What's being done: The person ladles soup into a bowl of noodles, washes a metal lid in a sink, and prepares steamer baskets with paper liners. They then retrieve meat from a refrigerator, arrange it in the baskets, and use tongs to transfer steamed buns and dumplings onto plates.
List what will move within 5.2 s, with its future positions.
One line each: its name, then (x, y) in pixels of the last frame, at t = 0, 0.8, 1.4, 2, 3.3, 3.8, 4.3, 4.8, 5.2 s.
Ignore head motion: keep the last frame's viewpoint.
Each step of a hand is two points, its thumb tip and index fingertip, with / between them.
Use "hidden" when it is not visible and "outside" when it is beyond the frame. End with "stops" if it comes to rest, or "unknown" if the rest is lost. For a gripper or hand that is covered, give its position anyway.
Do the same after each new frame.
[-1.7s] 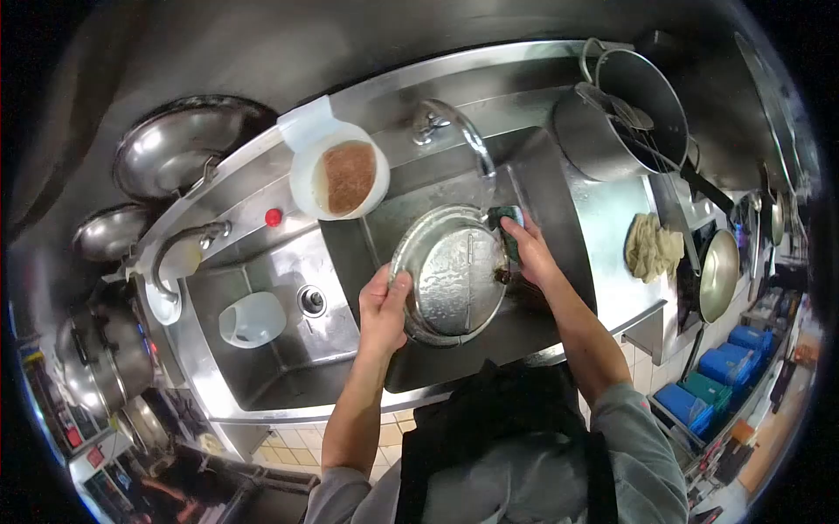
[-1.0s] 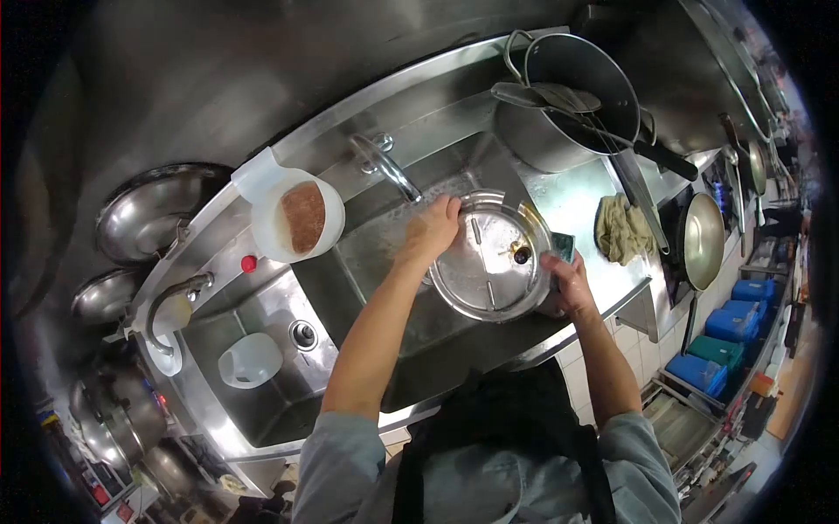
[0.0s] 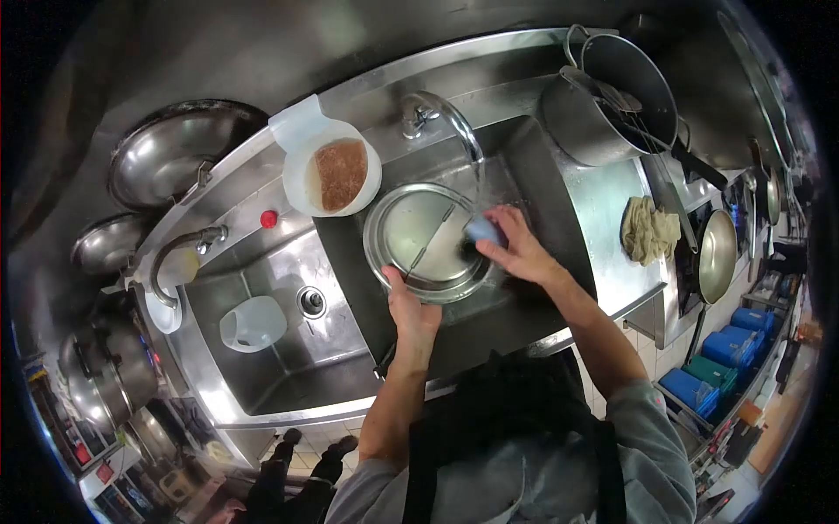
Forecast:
round hinged metal lid: (427, 242) (415, 256) (421, 261) (412, 257) (410, 249) (426, 263) (418, 263) (417, 266) (459, 231)
blue and green sponge: (484, 232) (483, 254) (492, 259) (500, 270) (468, 276) (499, 254) (461, 278) (498, 297) (458, 243)
left hand: (385, 266)/(409, 249) (373, 281)/(397, 263) (381, 292)/(404, 272) (371, 276)/(392, 264) (369, 277)/(390, 261) (380, 294)/(403, 278) (368, 283)/(393, 269) (374, 291)/(392, 276) (420, 244)/(437, 242)
right hand: (480, 249)/(488, 214) (484, 264)/(477, 250) (489, 266)/(488, 251) (499, 281)/(488, 271) (473, 281)/(466, 269) (497, 259)/(497, 243) (467, 281)/(455, 274) (493, 307)/(491, 299) (463, 256)/(464, 232)

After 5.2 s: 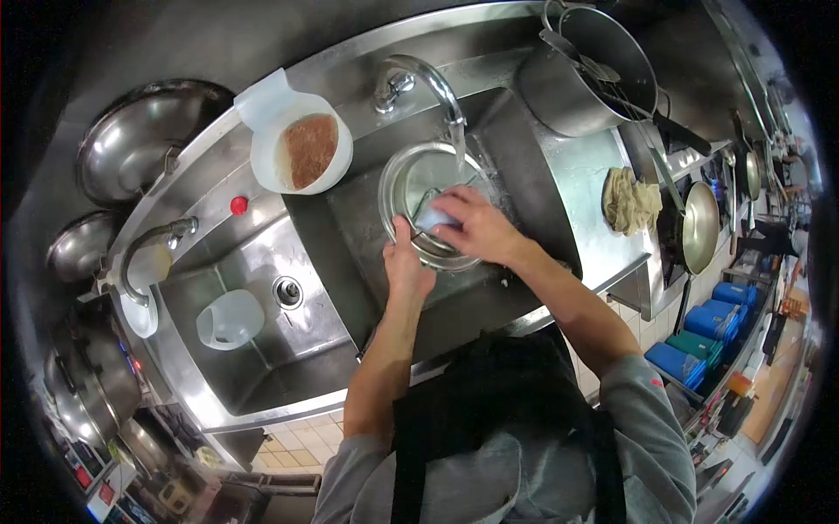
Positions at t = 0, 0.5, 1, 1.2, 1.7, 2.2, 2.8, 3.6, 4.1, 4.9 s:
round hinged metal lid: (437, 203) (403, 192) (392, 230) (404, 233) (388, 229) (400, 275) (454, 221) (479, 150) (517, 206) (516, 220)
blue and green sponge: (437, 217) (418, 253) (452, 208) (470, 220) (463, 239) (354, 163) (302, 143) stops
left hand: (397, 219)/(415, 216) (366, 220)/(390, 209) (344, 264)/(367, 244) (355, 265)/(375, 246) (351, 271)/(373, 249) (366, 294)/(387, 291) (436, 176)/(435, 173) (520, 213)/(512, 178) (501, 166)/(483, 148) (507, 162)/(489, 165)
right hand: (443, 227)/(443, 203) (431, 253)/(421, 235) (455, 211)/(456, 194) (469, 223)/(473, 206) (456, 247)/(459, 226) (327, 181)/(322, 149) (401, 144)/(400, 128) (514, 175)/(509, 175) (553, 224)/(546, 222) (552, 246)/(548, 247)

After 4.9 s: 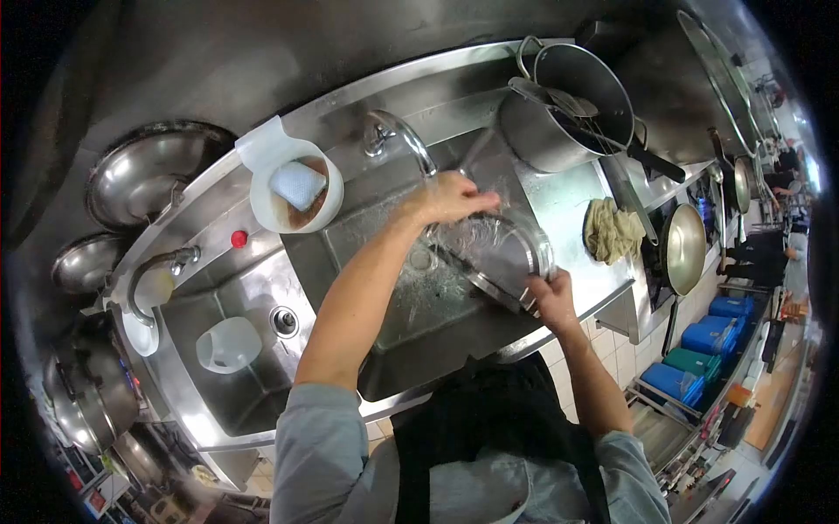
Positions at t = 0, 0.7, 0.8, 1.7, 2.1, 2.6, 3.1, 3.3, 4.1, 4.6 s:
round hinged metal lid: (494, 257) (503, 241) (502, 241) (513, 243) (489, 246) (503, 230) (485, 238) (506, 231) (492, 242) (410, 243)
left hand: (484, 203)/(468, 207) (450, 204)/(456, 203) (454, 198)/(454, 202) (470, 201)/(464, 206) (481, 198)/(468, 200) (428, 219)/(449, 229) (426, 217)/(432, 228) (451, 193)/(448, 199) (454, 204)/(439, 198) (420, 239)/(419, 238)
right hand: (529, 280)/(525, 281) (540, 267)/(538, 271) (539, 267)/(537, 271) (551, 273)/(549, 276) (526, 274)/(526, 277) (539, 259)/(537, 253) (521, 262)/(520, 253) (527, 270)/(524, 266) (520, 276)/(518, 261) (431, 287)/(426, 252)

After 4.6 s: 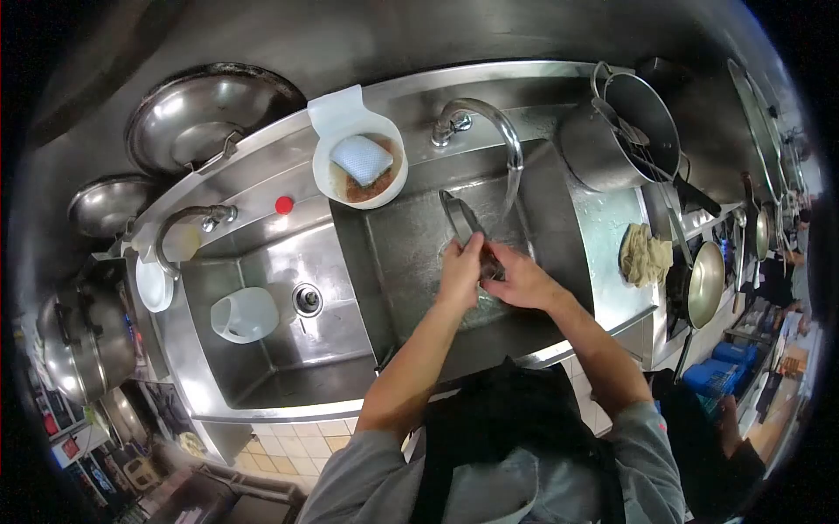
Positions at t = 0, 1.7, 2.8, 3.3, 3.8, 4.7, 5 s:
round hinged metal lid: (469, 234) (409, 307) (655, 381) (723, 394) (723, 424) (754, 437) (743, 469)
left hand: (481, 232)/(475, 233) (373, 318)/(369, 316) unknown
right hand: (486, 280)/(485, 246) (549, 247)/(546, 249) unknown

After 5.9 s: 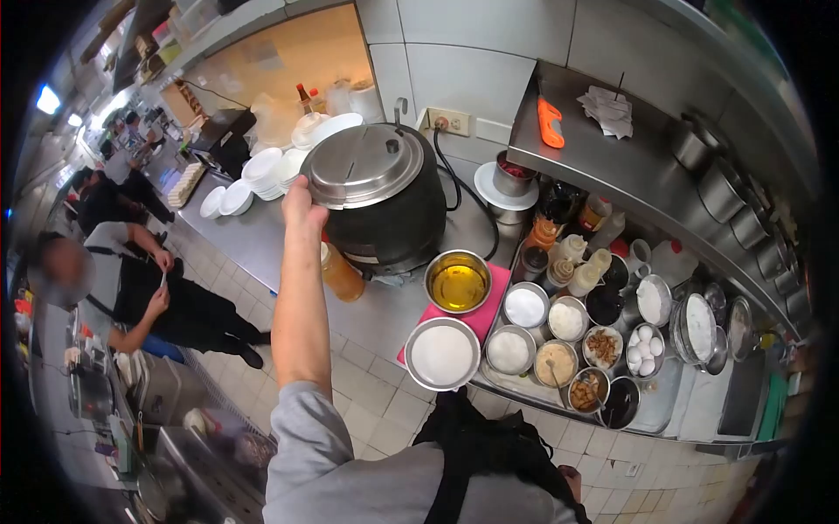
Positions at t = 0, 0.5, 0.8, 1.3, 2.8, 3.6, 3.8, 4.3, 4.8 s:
left hand: (303, 176)/(309, 171) (300, 171)/(304, 166) (303, 170)/(306, 165) (307, 164)/(309, 160) (328, 146)/(324, 140) (308, 166)/(309, 171) (309, 161)/(311, 167) (307, 162)/(310, 166) (291, 159)/(304, 164)
right hand: (562, 468)/(558, 469) (565, 442)/(563, 442) (564, 443)/(563, 441) (562, 442)/(561, 442) (563, 436)/(562, 437) (474, 240)/(476, 233) (422, 198)/(430, 193) (407, 175)/(421, 165) (440, 213)/(444, 191)

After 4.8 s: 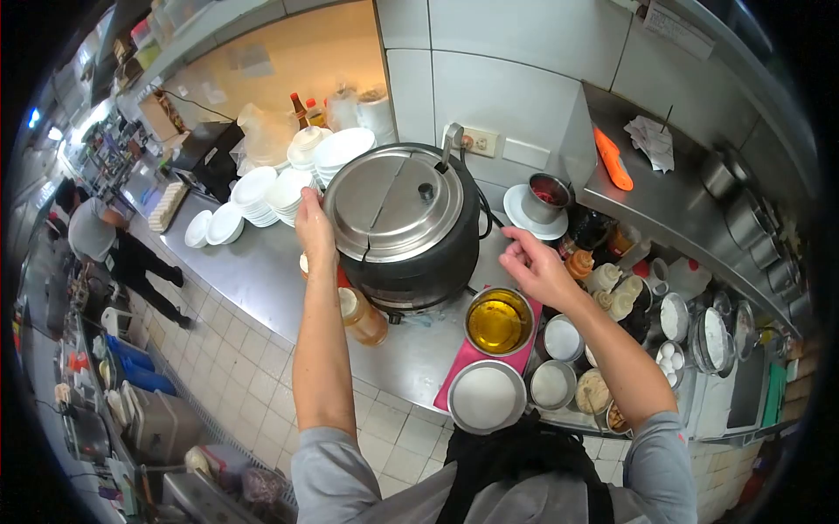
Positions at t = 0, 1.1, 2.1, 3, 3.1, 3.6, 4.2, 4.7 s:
white paper order ticket: (678, 31) (683, 48) (687, 53) (686, 107) (687, 104) (631, 114) hidden hidden
left hand: (305, 189)/(317, 193) (672, 79)/(647, 43) (664, 93)/(644, 57) (682, 96)/(684, 79) (681, 94)/(683, 86) (642, 91)/(627, 60) (744, 414)/(745, 408) (740, 439)/(744, 433)
right hand: (504, 261)/(505, 234) (641, 376)/(637, 366) (627, 383)/(622, 374) (658, 445)/(656, 437) (660, 459)/(658, 452) (662, 500)/(661, 494) (674, 517)/(671, 513) outside

